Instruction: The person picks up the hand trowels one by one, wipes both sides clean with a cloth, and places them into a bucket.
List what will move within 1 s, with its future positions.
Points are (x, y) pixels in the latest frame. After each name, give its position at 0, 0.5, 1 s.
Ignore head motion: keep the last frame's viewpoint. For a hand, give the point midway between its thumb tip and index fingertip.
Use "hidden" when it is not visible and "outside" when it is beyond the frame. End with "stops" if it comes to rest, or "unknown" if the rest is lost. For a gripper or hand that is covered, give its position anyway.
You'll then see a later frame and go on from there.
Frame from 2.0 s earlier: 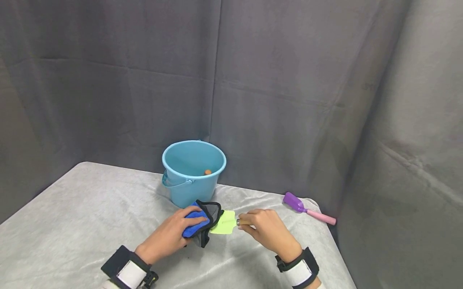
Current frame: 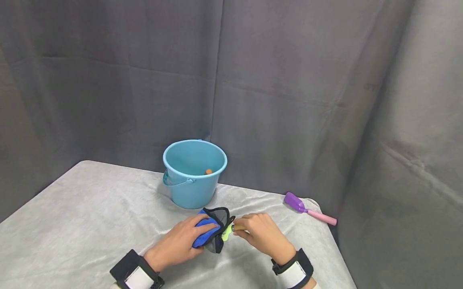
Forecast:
blue and gray cloth: (212, 229) (208, 227) (195, 223)
lime green trowel with wooden handle: (229, 230) (232, 225) (236, 216)
left hand: (214, 232) (209, 230) (198, 223)
right hand: (236, 228) (241, 225) (244, 218)

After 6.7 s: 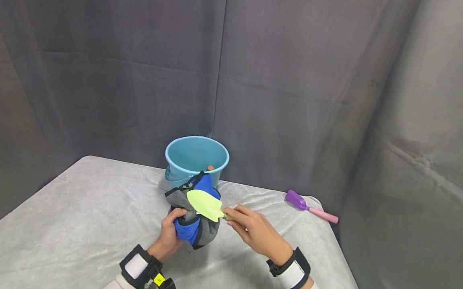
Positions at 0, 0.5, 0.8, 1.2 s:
blue and gray cloth: (194, 214) (183, 203) (176, 198) (183, 203)
left hand: (189, 209) (182, 195) (177, 195) (183, 199)

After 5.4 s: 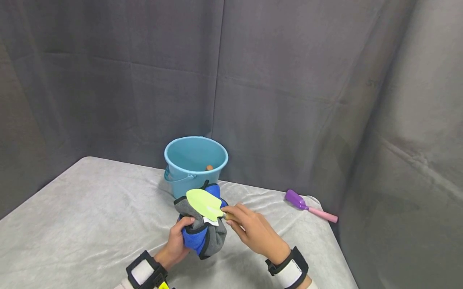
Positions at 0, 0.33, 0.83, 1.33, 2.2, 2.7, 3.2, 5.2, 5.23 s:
blue and gray cloth: (202, 225) (200, 224) (196, 219) (187, 210) (172, 195) (184, 208) (196, 220) hidden hidden

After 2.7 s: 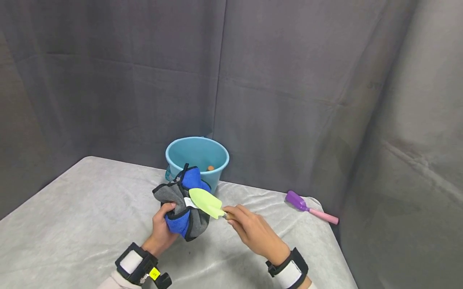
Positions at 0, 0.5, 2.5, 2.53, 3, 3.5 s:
blue and gray cloth: (185, 208) (197, 220) hidden hidden (170, 195) (127, 180)
lime green trowel with wooden handle: (217, 209) (218, 208) (215, 213) (216, 213) (217, 212) (224, 199)
right hand: (227, 213) (227, 211) (224, 217) (224, 217) (226, 216) (231, 200)

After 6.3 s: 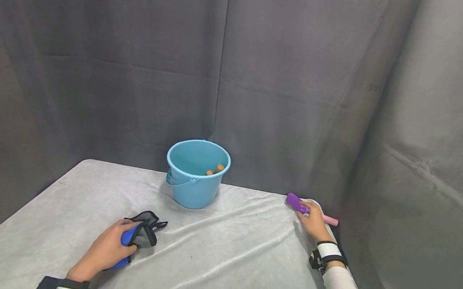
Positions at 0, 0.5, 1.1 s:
right hand: (296, 204) (309, 213) (309, 214)

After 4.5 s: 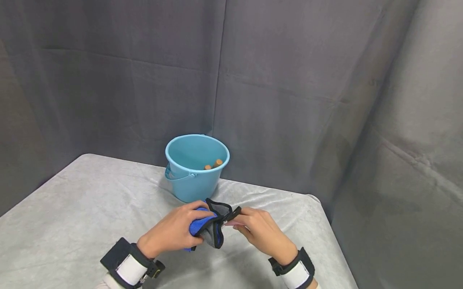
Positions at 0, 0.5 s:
blue and gray cloth: (210, 222) (201, 219)
left hand: (213, 224) (204, 220)

